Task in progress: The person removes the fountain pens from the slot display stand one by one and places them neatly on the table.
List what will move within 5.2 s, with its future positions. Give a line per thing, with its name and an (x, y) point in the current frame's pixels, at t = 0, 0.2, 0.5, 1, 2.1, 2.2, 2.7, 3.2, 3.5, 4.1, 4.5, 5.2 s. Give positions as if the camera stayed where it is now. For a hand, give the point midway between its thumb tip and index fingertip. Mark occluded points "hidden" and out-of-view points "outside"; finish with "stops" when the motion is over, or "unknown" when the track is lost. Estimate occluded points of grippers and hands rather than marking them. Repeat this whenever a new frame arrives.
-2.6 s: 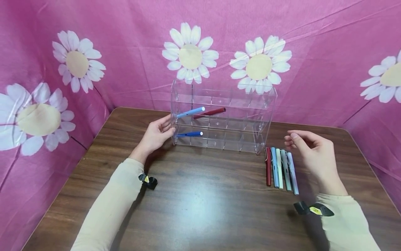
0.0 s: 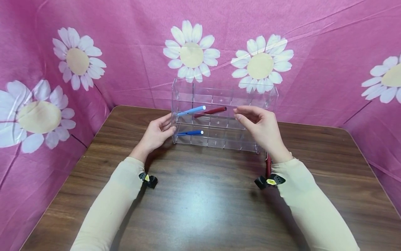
dark red fountain pen: (211, 112) (211, 112) (211, 112) (211, 112) (215, 111) (216, 111) (221, 108) (228, 107) (233, 108) (243, 109) (252, 112) (260, 123)
right hand: (241, 113) (238, 111) (234, 110) (227, 108) (235, 105) (236, 104) (243, 102) (252, 101) (258, 102) (270, 103) (281, 105) (288, 109)

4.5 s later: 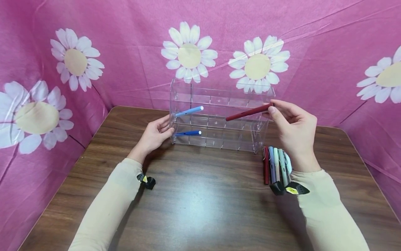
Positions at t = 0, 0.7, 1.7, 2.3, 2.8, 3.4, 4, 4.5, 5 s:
dark red fountain pen: (249, 112) (257, 122) (270, 136) (275, 142) (282, 149) (293, 156) (299, 165) (297, 169) (295, 169)
right hand: (277, 105) (285, 109) (294, 120) (296, 125) (302, 128) (307, 133) (306, 143) (303, 149) (302, 150)

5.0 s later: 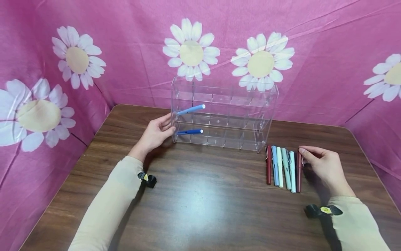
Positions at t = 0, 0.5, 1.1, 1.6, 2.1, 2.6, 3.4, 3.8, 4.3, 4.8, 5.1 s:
right hand: (306, 150) (306, 151) (305, 151) (306, 154) (308, 155) (309, 151) (300, 140) (290, 136) (278, 135) (268, 134) (258, 132)

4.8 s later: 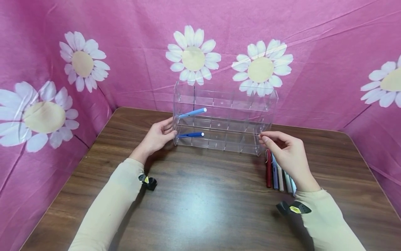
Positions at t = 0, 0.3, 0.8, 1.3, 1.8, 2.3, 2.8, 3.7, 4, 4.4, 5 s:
right hand: (268, 137) (258, 135) (246, 132) (237, 132) (226, 133) (216, 134) (209, 134) (205, 134) (207, 132) (209, 132) (215, 128)

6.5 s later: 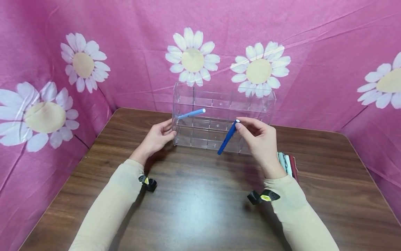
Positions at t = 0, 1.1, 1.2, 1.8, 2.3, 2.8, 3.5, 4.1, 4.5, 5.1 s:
dark blue fountain pen: (228, 137) (249, 142) (251, 142) (259, 144) (268, 148) (278, 152) (293, 158) (303, 164) (305, 169) (302, 175)
right hand: (242, 122) (261, 122) (262, 122) (271, 123) (280, 127) (292, 130) (305, 134) (315, 141) (314, 147) (311, 154)

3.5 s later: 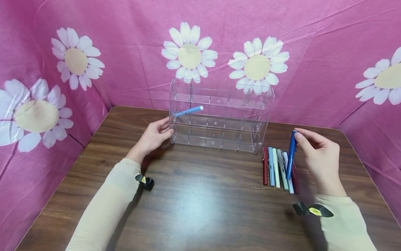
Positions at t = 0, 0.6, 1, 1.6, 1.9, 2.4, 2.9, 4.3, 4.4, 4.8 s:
dark blue fountain pen: (291, 155) (301, 162) (304, 166) (300, 173) (302, 174) (299, 175) stops
right hand: (304, 132) (313, 138) (312, 144) (309, 152) (308, 154) (305, 155) (305, 156) (309, 152) (308, 151) (302, 145)

